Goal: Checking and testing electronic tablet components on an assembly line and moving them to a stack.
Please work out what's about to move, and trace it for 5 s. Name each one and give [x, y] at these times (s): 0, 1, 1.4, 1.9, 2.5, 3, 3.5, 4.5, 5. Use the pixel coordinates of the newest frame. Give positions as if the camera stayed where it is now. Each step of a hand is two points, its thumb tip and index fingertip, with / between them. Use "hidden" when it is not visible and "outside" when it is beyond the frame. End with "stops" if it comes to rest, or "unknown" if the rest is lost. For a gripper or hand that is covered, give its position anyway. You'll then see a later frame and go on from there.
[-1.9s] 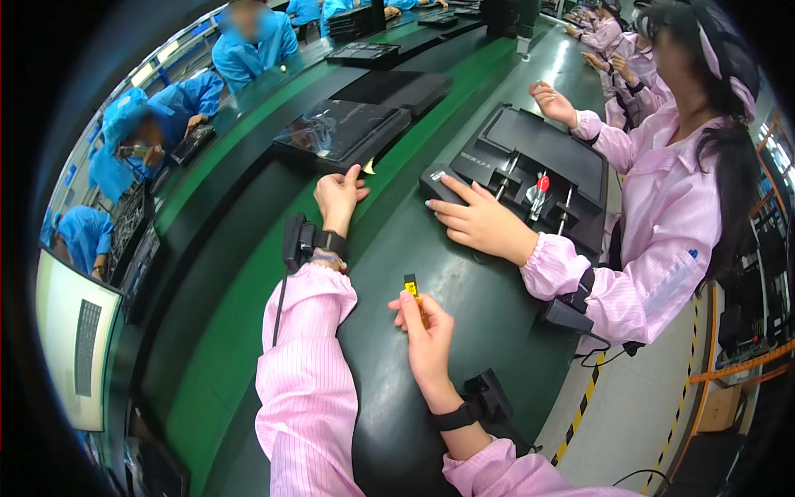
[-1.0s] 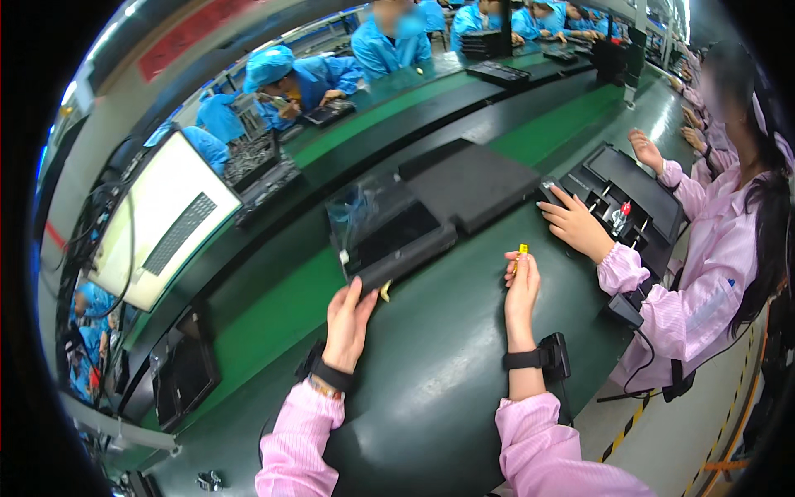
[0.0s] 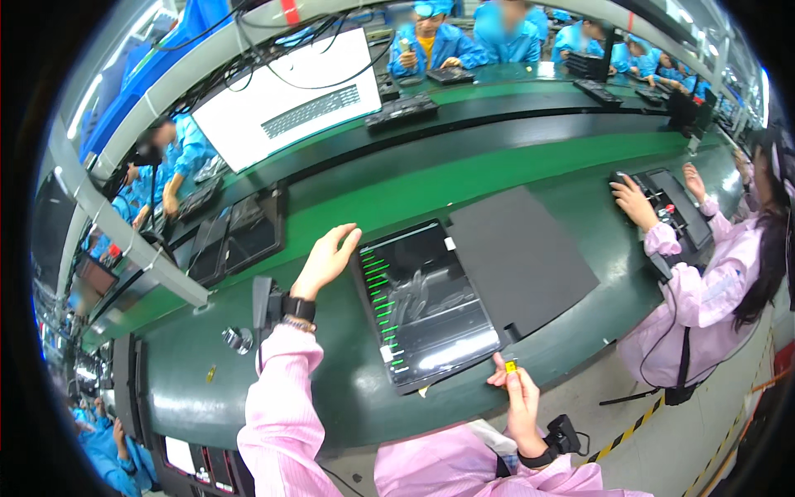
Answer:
yellow-tabbed test card: [511, 365] [504, 359] [504, 354] [504, 357] stops
left hand: [357, 234]/[353, 225] [358, 239]/[361, 248] [359, 240]/[359, 247] [359, 240]/[360, 248] [356, 237]/[356, 246] [484, 373]/[486, 342] [491, 364]/[489, 341] [493, 363]/[494, 341] [391, 338]/[397, 324]
right hand: [512, 374]/[496, 385] [507, 369]/[496, 381] [509, 363]/[497, 377] [508, 363]/[496, 378] [497, 353]/[484, 370] [508, 347]/[509, 347] [506, 345]/[509, 346] [512, 346]/[516, 348] [517, 347]/[520, 348]

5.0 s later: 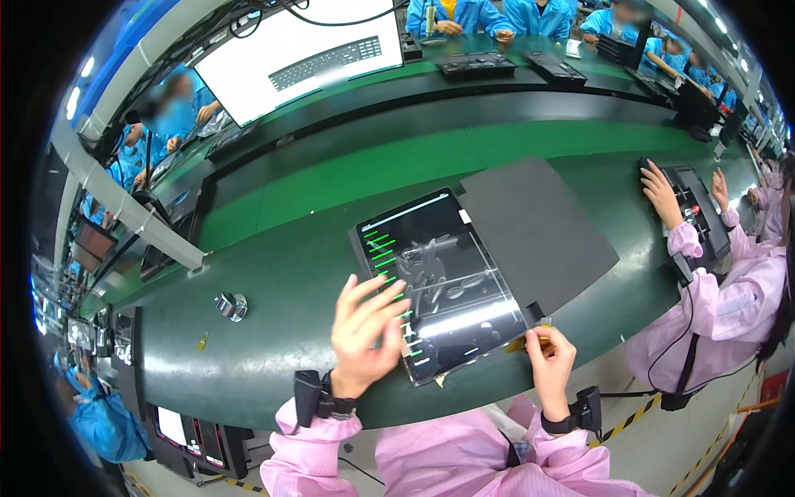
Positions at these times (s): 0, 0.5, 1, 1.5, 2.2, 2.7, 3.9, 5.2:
yellow-tabbed test card with white tip: [545, 328] [554, 323] [550, 322] [539, 326] [570, 297] [561, 280] [539, 319] [542, 320]
left hand: [396, 318]/[404, 302] [406, 368]/[418, 347] [400, 357]/[408, 337] [260, 148]/[284, 132] [332, 244]/[332, 229] [351, 240]/[351, 217] [346, 221]/[360, 218] [402, 366]/[427, 352]
right hand: [530, 334]/[532, 335] [540, 333]/[538, 337] [538, 332]/[536, 338] [526, 336]/[523, 338] [557, 309]/[552, 312] [553, 292]/[545, 292] [514, 342]/[522, 319] [528, 338]/[528, 317]

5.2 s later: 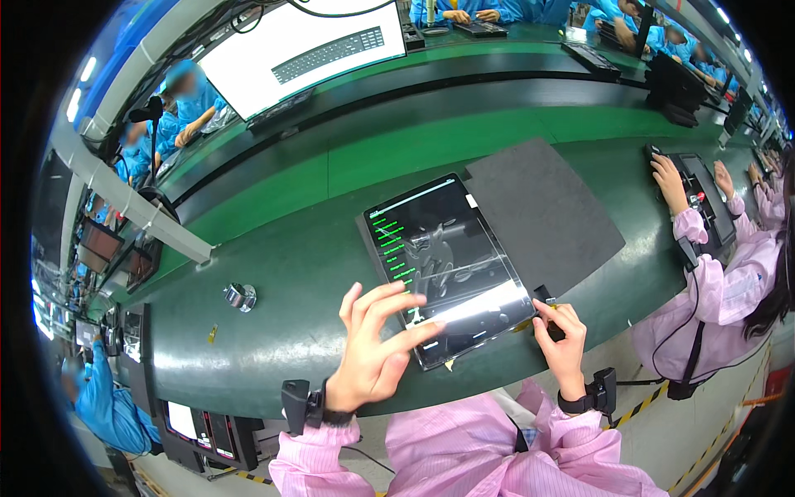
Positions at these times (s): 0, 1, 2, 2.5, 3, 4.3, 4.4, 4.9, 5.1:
right hand: [538, 321]/[537, 301] [541, 317]/[539, 300] [541, 322]/[539, 320] [537, 320]/[536, 318] stops

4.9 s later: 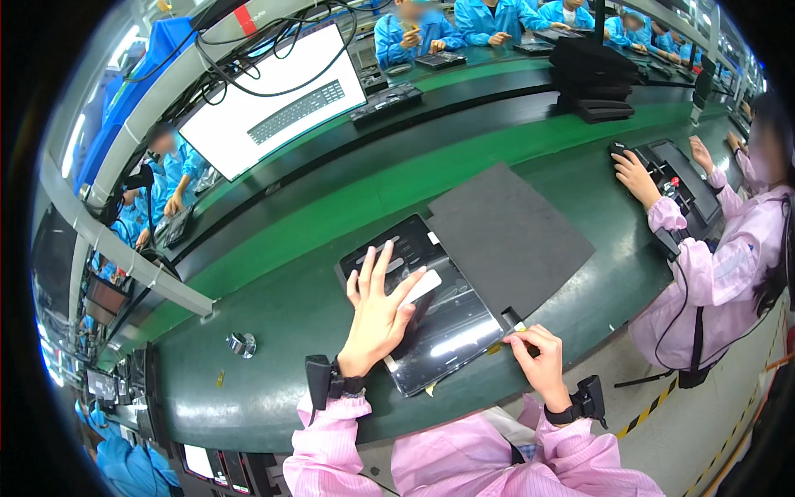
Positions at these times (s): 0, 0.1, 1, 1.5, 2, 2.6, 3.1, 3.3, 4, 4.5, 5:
tablet in black foam tray: [425, 303] [425, 303] [425, 303] [425, 303] [414, 289] [368, 201] [287, 207] stops
yellow-tabbed test card: [494, 349] [494, 349] [494, 349] [491, 354] [497, 349] [514, 343] [530, 332] [528, 333] [523, 335] [522, 332] [391, 251]
yellow-tabbed test card with white tip: [519, 328] [516, 327] [519, 330] hidden hidden [529, 327] [551, 318] [550, 318] [548, 320] [538, 316] [404, 231]
left hand: [419, 303]/[424, 275] [431, 325]/[436, 290] [431, 318]/[440, 283] [476, 366]/[469, 317] [477, 361]/[468, 313] [397, 251]/[388, 218] [332, 262]/[315, 235] [246, 325]/[222, 308] [259, 343]/[238, 337] [253, 345]/[227, 333] [259, 342]/[233, 329]
right hand: [513, 340]/[509, 339] [509, 339]/[508, 337] [507, 344]/[508, 342] [497, 345]/[505, 348] [502, 353]/[510, 358] [516, 345]/[518, 346] [537, 333]/[534, 333] [537, 333]/[535, 335] [536, 336]/[534, 338] [532, 332]/[528, 330] [402, 250]/[394, 240]

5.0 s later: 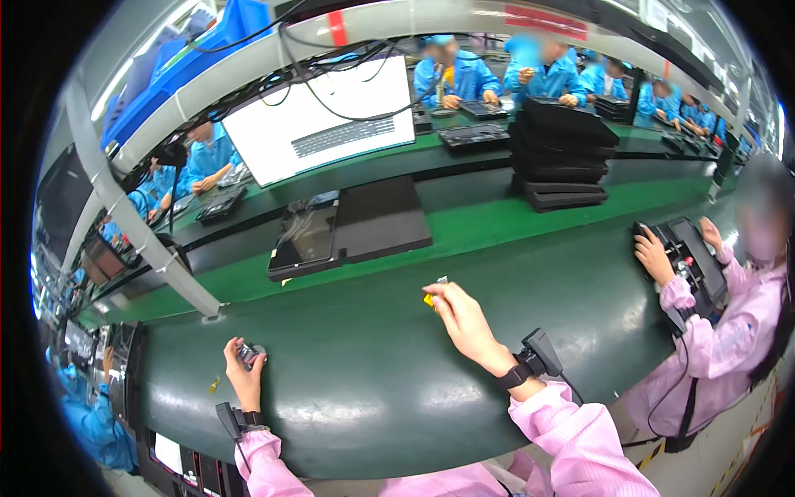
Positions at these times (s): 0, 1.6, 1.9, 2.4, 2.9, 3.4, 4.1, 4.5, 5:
yellow-tabbed test card: [430, 301] [484, 308] [495, 303] [509, 299] [523, 296] [535, 295] [541, 292] [530, 290] [527, 280]
yellow-tabbed test card with white tip: [442, 282] [472, 322] [484, 316] [498, 311] [512, 309] [525, 308] [532, 305] [523, 303] [522, 294]
small shiny metal gadget: [250, 355] [257, 384] [256, 384] [280, 384] [285, 380] [295, 376] [301, 376] [317, 372] [324, 361]
left hand: [261, 358]/[235, 338] [267, 385]/[236, 363] [272, 381]/[236, 366] [295, 385]/[249, 361] [303, 383]/[260, 364] [316, 375]/[285, 364] [322, 379]/[294, 373] [336, 371]/[321, 379] [335, 365]/[309, 359]
right hand: [437, 301]/[430, 289] [481, 319]/[474, 300] [493, 313]/[484, 295] [508, 311]/[497, 291] [522, 309]/[513, 285] [533, 307]/[524, 286] [540, 305]/[530, 285] [531, 301]/[522, 282] [527, 290]/[517, 271]

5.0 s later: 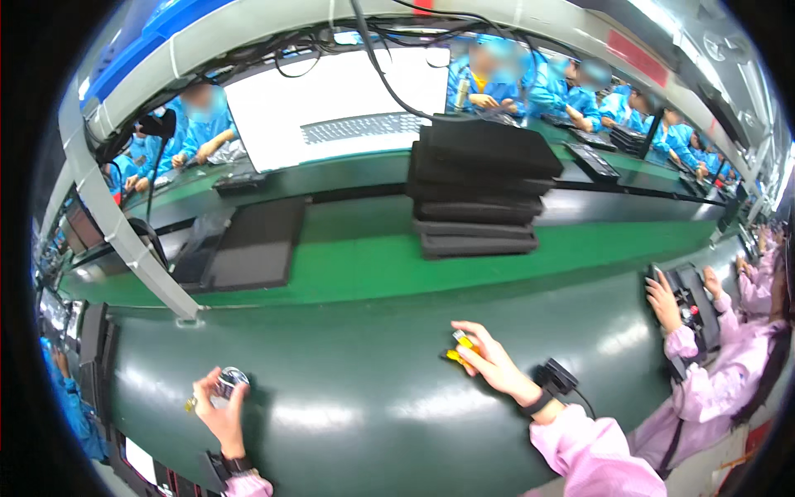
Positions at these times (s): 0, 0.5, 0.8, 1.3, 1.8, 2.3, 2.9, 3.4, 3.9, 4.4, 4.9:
yellow-tabbed test card: [463, 339] [457, 344] [456, 340] [466, 347] [539, 421] [598, 475] outside hidden hidden hidden hidden
small shiny metal gadget: [231, 383] [220, 381] [221, 377] [252, 372] [237, 371] hidden hidden hidden hidden hidden hidden
left hand: [240, 388]/[215, 378] [228, 373]/[203, 358] [234, 374]/[211, 359] [271, 372]/[244, 357] [247, 366]/[227, 350] [268, 380]/[224, 365] [670, 494]/[674, 492] unknown
right hand: [460, 352]/[454, 325] [455, 351]/[452, 327] [454, 345]/[448, 325] [449, 355]/[447, 347] [462, 343]/[442, 350] [593, 478]/[581, 477] outside unknown

